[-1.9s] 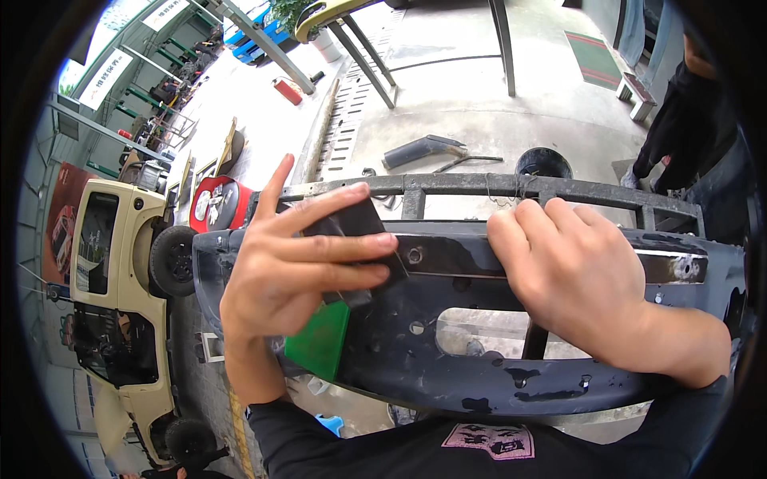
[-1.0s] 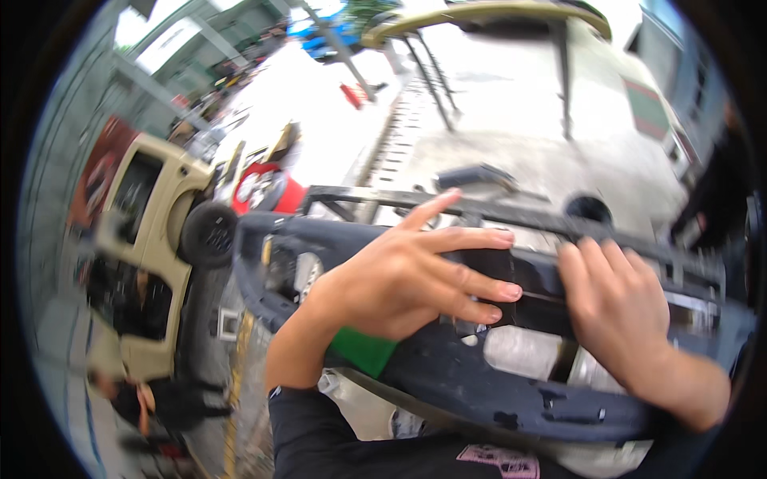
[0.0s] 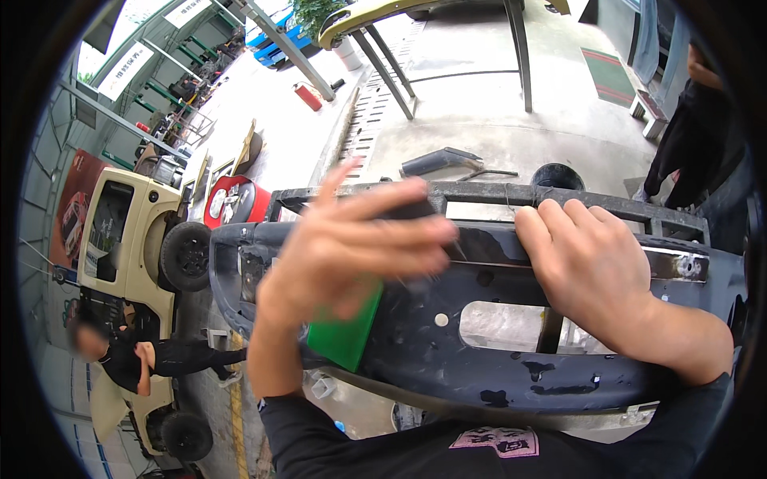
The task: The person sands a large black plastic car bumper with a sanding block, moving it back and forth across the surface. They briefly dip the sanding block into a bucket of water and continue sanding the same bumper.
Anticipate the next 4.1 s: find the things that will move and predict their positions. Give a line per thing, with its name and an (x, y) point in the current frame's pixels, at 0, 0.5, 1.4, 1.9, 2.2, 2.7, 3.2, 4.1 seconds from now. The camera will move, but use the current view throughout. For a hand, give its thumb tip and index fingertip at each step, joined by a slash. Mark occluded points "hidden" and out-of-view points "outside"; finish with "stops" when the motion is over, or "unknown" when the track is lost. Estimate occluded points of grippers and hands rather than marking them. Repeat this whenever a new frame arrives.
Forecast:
folded black sandpaper pad: (407, 222) (394, 236) (389, 242) (428, 266) (437, 266) (421, 271) (419, 294) (424, 298)
left hand: (386, 252)/(421, 263) (354, 244)/(399, 229) (382, 251)/(394, 225) (396, 257)/(425, 246) (400, 263)/(432, 247) (400, 262)/(436, 247) (403, 267)/(439, 261) (402, 287)/(442, 285)
right hand: (542, 239)/(542, 232) (545, 242)/(547, 239) (547, 248)/(540, 228) (551, 253)/(544, 234) (551, 252)/(543, 233) (550, 253)/(542, 238) (546, 267)/(540, 251) (552, 271)/(551, 261)

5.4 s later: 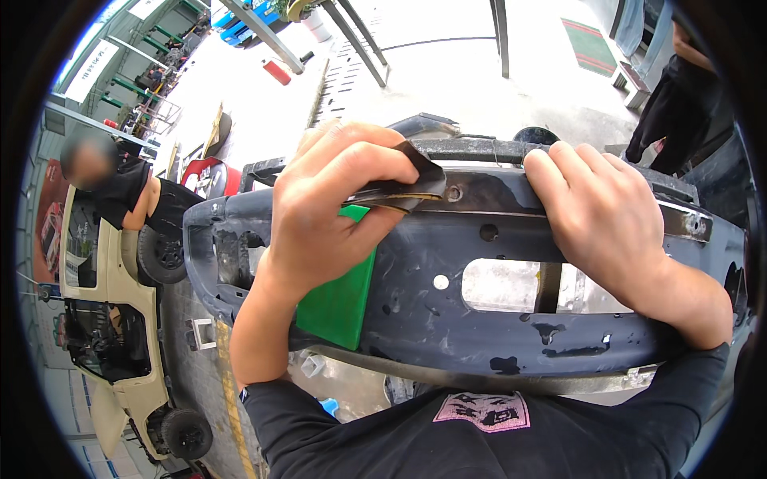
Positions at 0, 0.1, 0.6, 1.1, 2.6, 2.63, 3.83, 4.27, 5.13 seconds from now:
folded black sandpaper pad: (401, 186) (406, 189) (411, 203) (427, 180) (418, 193) (413, 198) (407, 194) (387, 184) (408, 179)
left hand: (389, 189)/(398, 168) (390, 198)/(410, 175) (393, 211)/(437, 189) (399, 212)/(444, 183) (403, 201)/(453, 175) (398, 205)/(444, 179) (362, 189)/(400, 181) (359, 187)/(389, 140) (396, 217)/(417, 199)
right hand: (552, 183)/(547, 169) (550, 183)/(547, 171) (550, 191)/(546, 174) (544, 180)/(540, 168) (537, 177)/(537, 166) (535, 179)/(535, 167) (536, 172)/(537, 164) stops

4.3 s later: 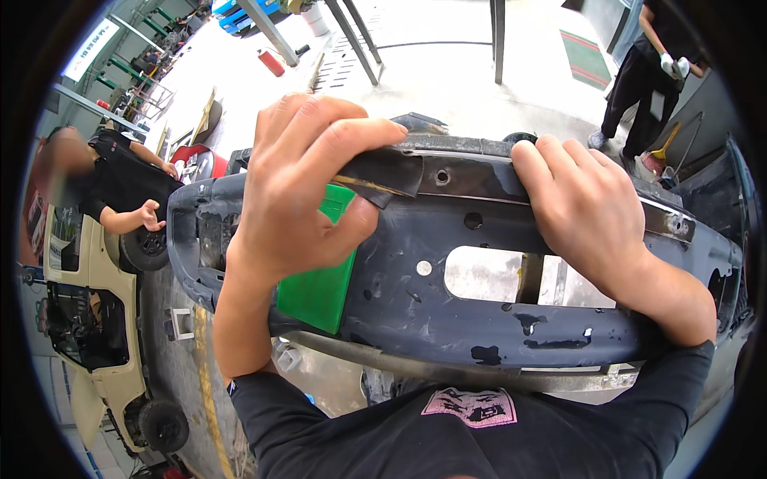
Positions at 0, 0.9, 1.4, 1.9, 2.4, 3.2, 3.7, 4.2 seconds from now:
folded black sandpaper pad: (379, 175) (400, 171) (439, 171) (409, 168) (409, 167) (483, 174) (357, 130) (376, 147)
left hand: (349, 176)/(384, 129) (385, 210)/(408, 192) (429, 226)/(448, 205) (413, 227)/(427, 210) (421, 225)/(425, 209) (420, 199)/(429, 173) (336, 158)/(356, 124) (387, 151)/(371, 144)

